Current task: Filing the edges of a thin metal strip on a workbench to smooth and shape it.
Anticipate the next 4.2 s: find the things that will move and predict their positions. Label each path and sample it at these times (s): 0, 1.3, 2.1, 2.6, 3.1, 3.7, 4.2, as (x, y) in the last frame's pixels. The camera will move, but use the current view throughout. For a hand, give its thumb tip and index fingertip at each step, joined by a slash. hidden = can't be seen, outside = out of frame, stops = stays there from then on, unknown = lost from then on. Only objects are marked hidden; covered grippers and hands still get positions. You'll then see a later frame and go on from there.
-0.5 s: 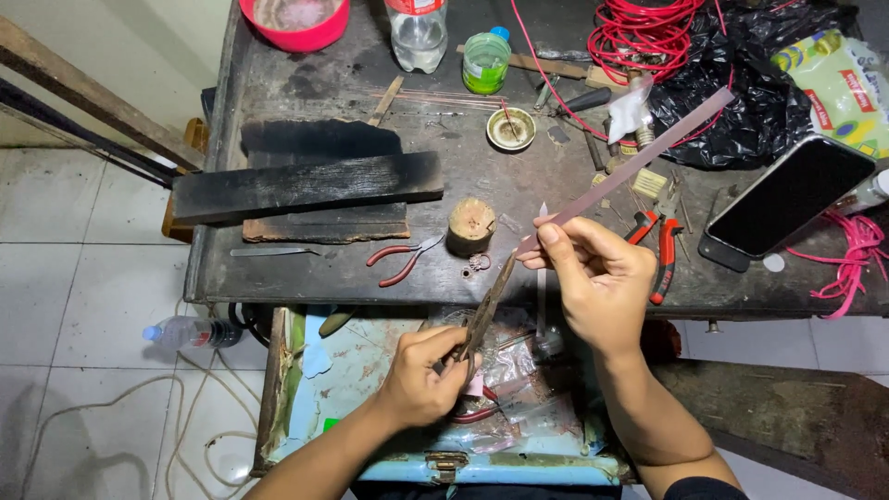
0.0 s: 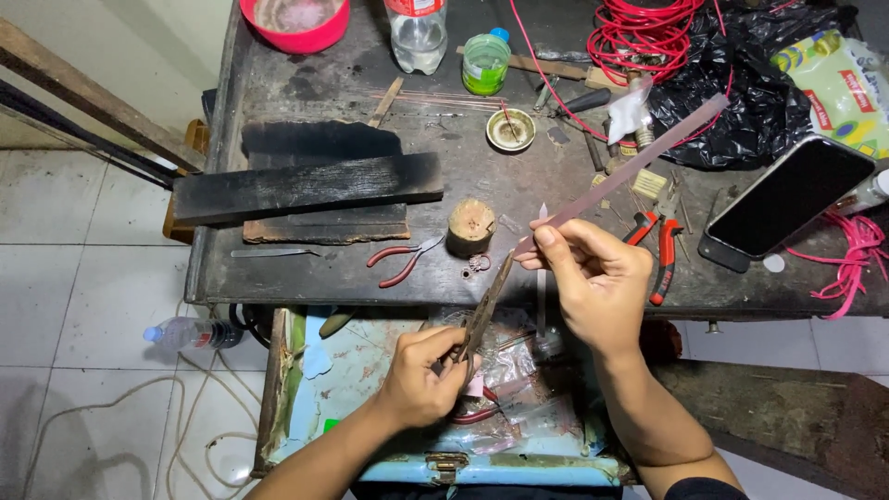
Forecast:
thin pinkish metal strip: (621, 176) (618, 181) (614, 181) (598, 166) (549, 175) (592, 157) (612, 169)
dark metal shears: (481, 319) (479, 322) (479, 323) (467, 323) (443, 314) (448, 313) (457, 318)
left hand: (476, 356)/(466, 366) (475, 356)/(470, 365) (478, 356)/(474, 363) (471, 358)/(475, 345) (457, 346)/(461, 332) (460, 346)/(463, 330) (464, 350)/(470, 333)
right hand: (540, 230)/(531, 237) (538, 234)/(529, 241) (536, 232)/(527, 243) (546, 229)/(536, 216) (537, 235)/(518, 219) (544, 233)/(547, 186) (561, 213)/(576, 218)

